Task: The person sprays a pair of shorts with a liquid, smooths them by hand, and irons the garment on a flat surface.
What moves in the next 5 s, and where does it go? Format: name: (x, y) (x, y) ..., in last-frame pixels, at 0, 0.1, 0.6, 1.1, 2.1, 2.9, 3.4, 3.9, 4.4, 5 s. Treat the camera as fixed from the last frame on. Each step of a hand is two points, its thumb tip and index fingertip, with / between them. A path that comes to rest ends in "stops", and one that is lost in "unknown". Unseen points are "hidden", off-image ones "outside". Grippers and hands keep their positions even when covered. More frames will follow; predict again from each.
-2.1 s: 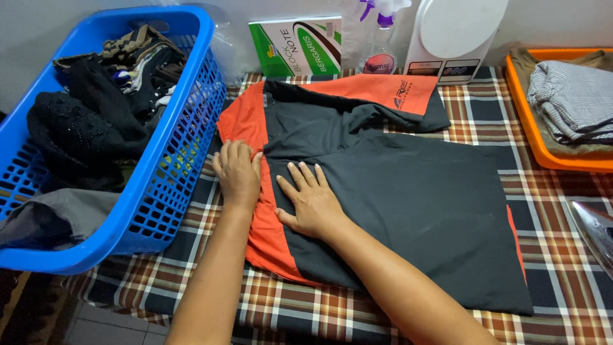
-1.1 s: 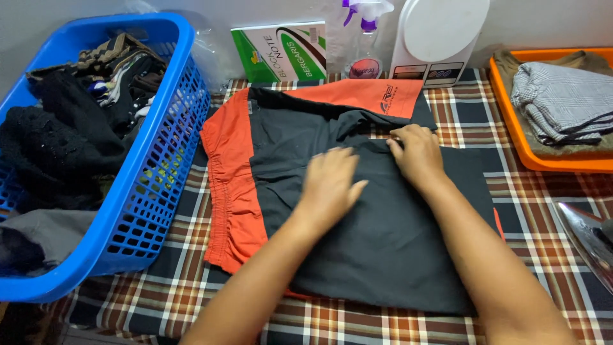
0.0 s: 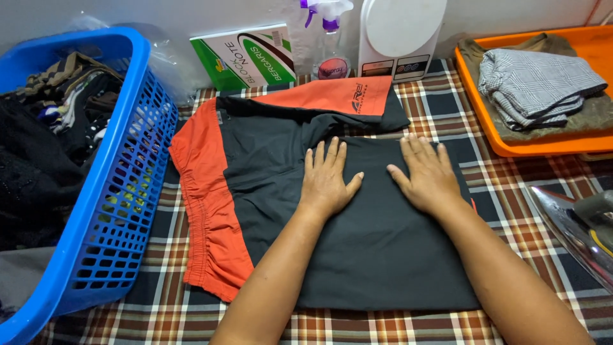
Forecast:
left hand: (361, 175)/(343, 145) (358, 179)/(341, 150) (300, 218)/(281, 193) (248, 234)/(218, 213) (285, 247)/(264, 218) (239, 179)/(234, 177) (220, 221)/(188, 209) (201, 230)/(197, 231) (203, 225)/(206, 226) (209, 215)/(197, 199)
right hand: (389, 167)/(403, 141) (391, 165)/(410, 140) (362, 197)/(379, 165) (430, 226)/(458, 197) (360, 234)/(364, 203) (243, 226)/(247, 195) (246, 227)/(241, 198) (233, 256)/(227, 223) (235, 240)/(223, 218) (236, 227)/(227, 211)

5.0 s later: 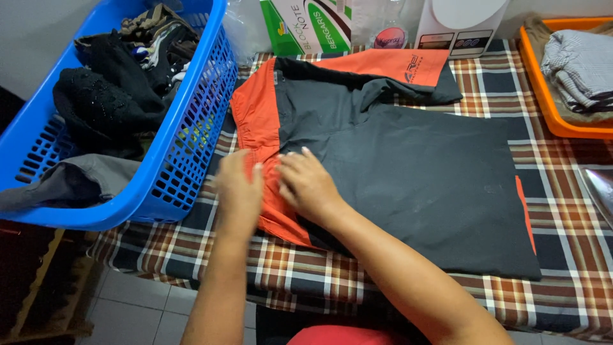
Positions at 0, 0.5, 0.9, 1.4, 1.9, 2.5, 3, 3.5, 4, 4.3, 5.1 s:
clothes iron with grey handle: (601, 194) (601, 194) (601, 194) (601, 194) (601, 194) (601, 194) (601, 194) (601, 194) (606, 208) (608, 212) outside
left hand: (259, 169)/(250, 152) (323, 180)/(305, 152) (323, 219)/(314, 205) (303, 248)/(301, 241) (329, 196)/(320, 181) (326, 178)/(302, 155) (318, 176)/(288, 156) (315, 177)/(284, 156) (314, 179)/(283, 158) (314, 179)/(284, 158) (318, 182)/(288, 159)
right hand: (281, 184)/(274, 168) (409, 172)/(420, 145) (386, 216)/(386, 196) (367, 262)/(363, 247) (396, 200)/(400, 190) (411, 143)/(428, 122) (434, 196)/(449, 167) (563, 229)/(582, 210) unknown

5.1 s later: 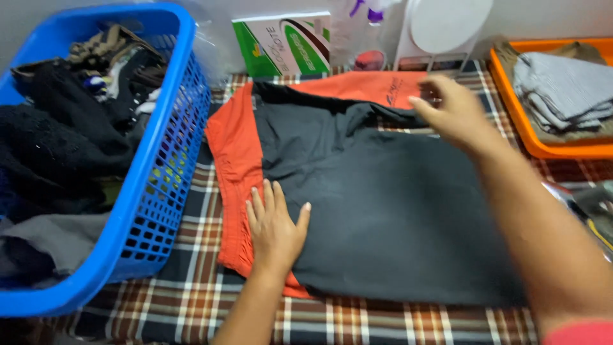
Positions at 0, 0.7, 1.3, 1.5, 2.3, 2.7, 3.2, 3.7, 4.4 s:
clear spray bottle with purple nozzle: (371, 38) (386, 44) (601, 263) outside outside (550, 255) (533, 258) (509, 279) (411, 297)
left hand: (308, 206)/(274, 183) (312, 208)/(278, 184) (282, 212)/(259, 188) (234, 253)/(211, 231) (235, 282)/(216, 259) (234, 283)/(215, 261) (236, 283)/(218, 260) (238, 282)/(221, 259) (240, 281)/(225, 258)
right hand: (412, 99)/(420, 86) (384, 15)/outside (553, 192)/(564, 213) (578, 256)/(566, 262) (575, 252)/(581, 281) (485, 191)/(493, 214) (464, 198)/(461, 207) (425, 237)/(446, 255) (323, 281)/(353, 282)

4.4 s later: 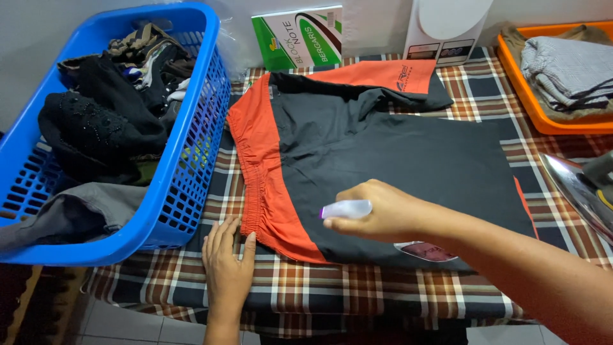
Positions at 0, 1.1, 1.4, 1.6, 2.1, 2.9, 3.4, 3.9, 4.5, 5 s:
clothes iron with grey handle: (588, 190) (588, 190) (588, 190) (588, 190) (588, 190) (588, 190) (575, 176) (477, 110) (429, 102) (447, 108)
clear spray bottle with purple nozzle: (407, 238) (395, 204) (372, 57) (372, 24) (371, 35) (356, 23) stops
left hand: (253, 237)/(239, 219) (253, 261)/(229, 242) (254, 264)/(232, 248) (255, 271)/(231, 255) (253, 279)/(229, 262) (469, 287)/(465, 217) (384, 147)/(374, 120) (380, 135)/(368, 119) (368, 131)/(360, 109) (371, 133)/(360, 110)
right hand: (326, 222)/(354, 224) (350, 171)/(350, 164) (363, 16)/(370, 9) outside outside (392, 79)/(382, 84) (550, 138)/(590, 139) (443, 95)/(458, 99) (397, 94)/(409, 95) (413, 97)/(423, 99)

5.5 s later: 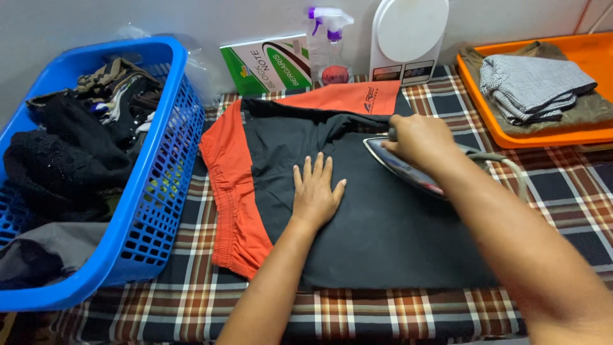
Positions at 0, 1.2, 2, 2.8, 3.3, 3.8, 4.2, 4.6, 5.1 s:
clothes iron with grey handle: (420, 163) (400, 181) (423, 180) (438, 186) (462, 194) (428, 201) (427, 177) (439, 164) (396, 163)
left hand: (344, 184)/(330, 161) (342, 184)/(330, 163) (377, 171)/(359, 145) (371, 179)/(352, 154) (337, 220)/(312, 194) (333, 215)/(308, 190) (354, 178)/(344, 155) (355, 179)/(341, 157) (337, 183)/(328, 164)
right hand: (385, 144)/(397, 134) (376, 152)/(385, 141) (405, 148)/(415, 143) (412, 151)/(420, 145) (420, 159)/(441, 154) (380, 173)/(394, 161) (390, 151)/(414, 150) (396, 141)/(421, 139) (355, 139)/(378, 139)

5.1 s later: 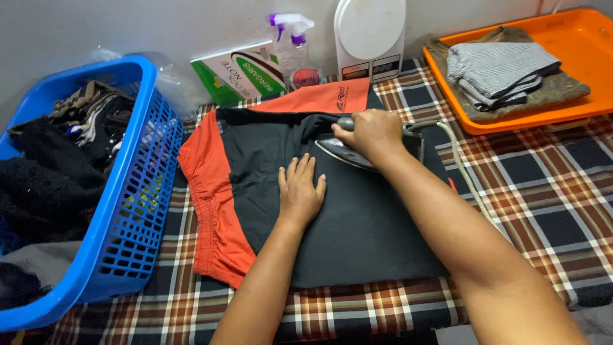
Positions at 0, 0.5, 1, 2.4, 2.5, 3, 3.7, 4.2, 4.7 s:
dark grey and orange shorts: (324, 185) (324, 185) (324, 185) (324, 185) (324, 185) (324, 185) (324, 185) (342, 184) (332, 187)
clothes iron with grey handle: (369, 149) (396, 177) (426, 230) (415, 213) (392, 208) (361, 166) (399, 244) (329, 185) (337, 223)
left hand: (323, 176)/(313, 158) (290, 205)/(270, 184) (305, 221)/(292, 194) (331, 247)/(329, 240) (316, 208)/(313, 197) (289, 202)/(271, 184) (260, 218)/(240, 203) (244, 228)/(233, 226) (301, 292)/(290, 268)
right hand: (335, 130)/(359, 129) (365, 171)/(389, 161) (395, 235)/(423, 219) (381, 209)/(417, 203) (359, 206)/(390, 196) (329, 155)/(357, 151) (372, 250)/(399, 233) (298, 179)/(325, 170) (300, 220)/(337, 209)

